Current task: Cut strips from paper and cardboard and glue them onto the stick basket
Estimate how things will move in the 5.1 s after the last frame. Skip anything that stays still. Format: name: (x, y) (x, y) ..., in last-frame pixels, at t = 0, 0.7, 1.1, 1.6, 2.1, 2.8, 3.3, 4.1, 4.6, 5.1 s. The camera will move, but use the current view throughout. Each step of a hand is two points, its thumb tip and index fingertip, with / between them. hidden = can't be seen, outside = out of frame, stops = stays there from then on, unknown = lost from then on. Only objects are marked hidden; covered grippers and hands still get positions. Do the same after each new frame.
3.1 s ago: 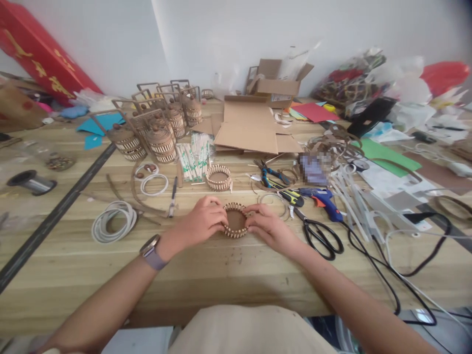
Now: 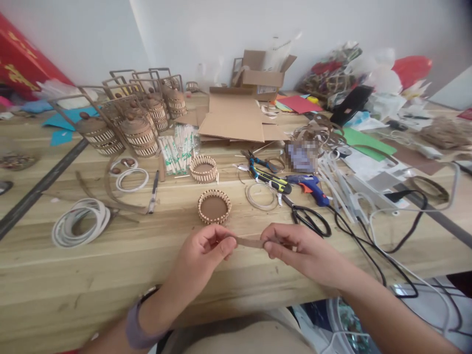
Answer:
brown paper strip: (249, 242) (246, 241) (245, 239) (237, 244) (243, 234) (225, 245) (224, 245) (223, 244) (224, 244) (227, 240)
thin roll of double-sided tape: (261, 195) (257, 193) (255, 212) (249, 229) (294, 245) (260, 248) (257, 244) stops
left hand: (235, 239)/(233, 241) (221, 242)/(223, 241) (224, 245)/(233, 241) (226, 245)/(226, 250) (226, 269)/(232, 249) (227, 280)/(232, 259) (228, 286)/(232, 260) (226, 283)/(230, 260) (233, 277)/(229, 260) (229, 260)/(229, 245)
right hand: (262, 244)/(268, 255) (261, 205)/(260, 207) (262, 222)/(262, 227) (245, 245)/(242, 246) (272, 229)/(274, 238) (235, 238)/(235, 244) (234, 237)/(235, 244) (232, 238)/(233, 242) (234, 235)/(236, 239) (239, 228)/(239, 234)

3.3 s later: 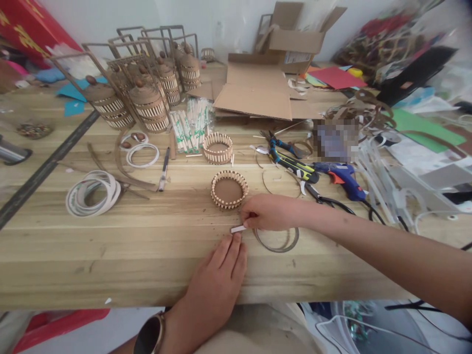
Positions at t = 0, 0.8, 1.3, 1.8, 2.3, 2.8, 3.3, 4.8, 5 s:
brown paper strip: (236, 230) (235, 229) (236, 230) (240, 226) (242, 226) (243, 225) (245, 234) (260, 196) (258, 202)
thin roll of double-sided tape: (277, 235) (277, 233) (278, 235) (278, 233) (282, 235) (281, 235) (271, 245) (292, 229) (304, 232)
black scissors: (328, 204) (328, 204) (328, 204) (328, 204) (328, 204) (328, 204) (328, 204) (328, 204) (353, 209)
left hand: (238, 271)/(244, 246) (236, 268)/(242, 247) (244, 264)/(241, 246) (241, 247)/(241, 231) (241, 245)/(243, 231) (239, 243)/(245, 232) (239, 236)/(246, 236) (246, 217)/(248, 236) (253, 223)/(250, 224)
right hand: (248, 224)/(248, 231) (245, 224)/(246, 229) (248, 221)/(249, 226) (254, 215)/(253, 221) (254, 222)/(252, 222) (252, 219)/(252, 220) (260, 229)/(255, 237) (278, 247)/(275, 242) (316, 225)/(310, 217)

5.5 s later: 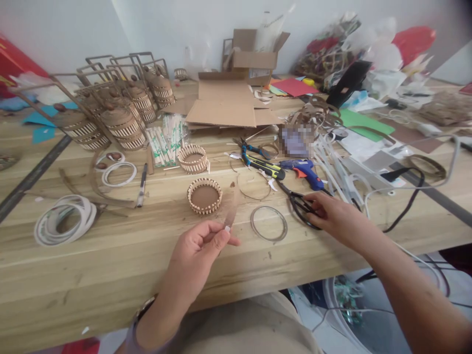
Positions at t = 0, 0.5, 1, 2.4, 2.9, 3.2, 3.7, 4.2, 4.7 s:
brown paper strip: (232, 209) (239, 218) (236, 221) (226, 244) (204, 239) (202, 240) (206, 241) stops
black scissors: (301, 206) (301, 250) (281, 266) (263, 251) (252, 270) (254, 273) (257, 279) (261, 280) (264, 279)
left hand: (230, 227)/(230, 237) (238, 228)/(238, 239) (235, 233)/(237, 242) (225, 245)/(219, 226) (216, 238)/(217, 245) (217, 242)/(215, 248) (220, 246)/(218, 252) (221, 249)/(219, 254) (220, 247)/(219, 257)
right hand: (308, 212)/(302, 200) (292, 270)/(277, 232) (277, 288)/(261, 261) (234, 251)/(239, 235) (222, 275)/(233, 252) (223, 291)/(232, 265) (225, 297)/(238, 276) (234, 294)/(239, 278) (231, 297)/(242, 280)

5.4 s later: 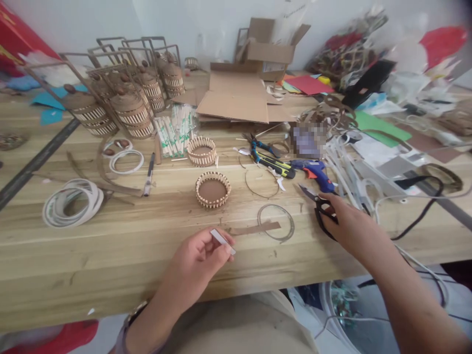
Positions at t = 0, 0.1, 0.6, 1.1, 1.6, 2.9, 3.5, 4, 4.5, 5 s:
brown paper strip: (223, 242) (232, 245) (234, 242) (233, 244) (233, 238) (238, 251) (234, 255) (249, 247) (250, 251) (248, 252)
thin roll of double-sided tape: (276, 222) (276, 222) (280, 218) (276, 219) (334, 167) (326, 173) stops
black scissors: (323, 209) (323, 209) (332, 214) (332, 214) (332, 214) (332, 214) (326, 212) (338, 233) (274, 275) (275, 280)
left hand: (231, 246)/(233, 247) (239, 249)/(241, 241) (240, 246)/(241, 234) (239, 248)/(241, 237) (239, 240)/(241, 250) (228, 239)/(230, 256) (226, 236)/(227, 254) (241, 233)/(238, 249) stops
right hand: (321, 210)/(317, 196) (325, 211)/(321, 197) (278, 216)/(267, 216) (277, 232)/(277, 228) (319, 178)/(321, 184) (248, 258)/(255, 271) (326, 217)/(323, 210) (322, 243)/(326, 221) (255, 309)/(248, 261) (263, 306)/(248, 273)

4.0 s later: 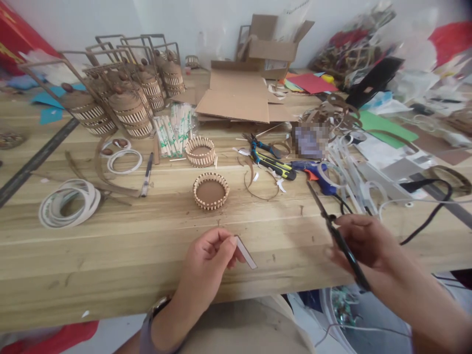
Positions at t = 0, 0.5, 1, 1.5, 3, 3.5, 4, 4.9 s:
brown paper strip: (246, 253) (247, 256) (245, 257) (245, 258) (240, 249) (248, 256) (240, 248) (238, 246)
black scissors: (339, 239) (271, 283) (272, 288) (275, 289) (293, 283) (311, 228) (319, 226) (319, 226)
left hand: (238, 237)/(235, 254) (241, 241)/(237, 253) (238, 240)/(235, 254) (239, 243)/(234, 257) (241, 249)/(235, 259) (244, 250)/(234, 255) (237, 247)/(235, 252) (236, 248)/(231, 255)
right hand: (323, 249)/(327, 226) (251, 317)/(245, 266) (260, 313)/(245, 279) (264, 297)/(245, 277) (272, 279)/(274, 276) (294, 228)/(287, 221) (244, 247)/(249, 265) (248, 247)/(243, 249)

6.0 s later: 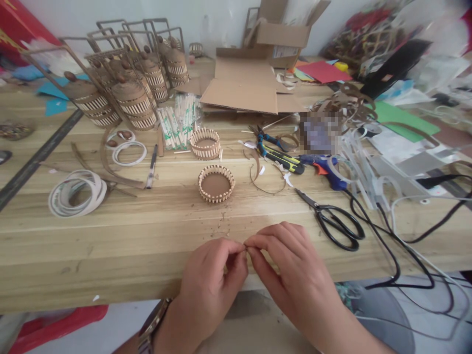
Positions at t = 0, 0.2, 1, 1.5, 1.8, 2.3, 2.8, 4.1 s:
brown paper strip: (246, 248) (247, 250) (245, 248) (219, 227) (227, 228) (229, 225) (236, 202) (218, 178)
white tape backing scrap: hidden hidden hidden (288, 198) (274, 196) (274, 196) hidden hidden
left hand: (237, 251)/(245, 260) (237, 252)/(244, 260) (234, 250)/(241, 261) (209, 221)/(205, 227) (222, 223)/(213, 229) (225, 224)/(216, 237) (220, 195)/(224, 195) (226, 194)/(226, 200)
right hand: (252, 245)/(247, 252) (253, 246)/(246, 254) (254, 241)/(251, 255) (301, 199)/(293, 199) (304, 191)/(297, 191) (246, 226)/(243, 231) (249, 199)/(251, 203) (237, 195)/(220, 179)

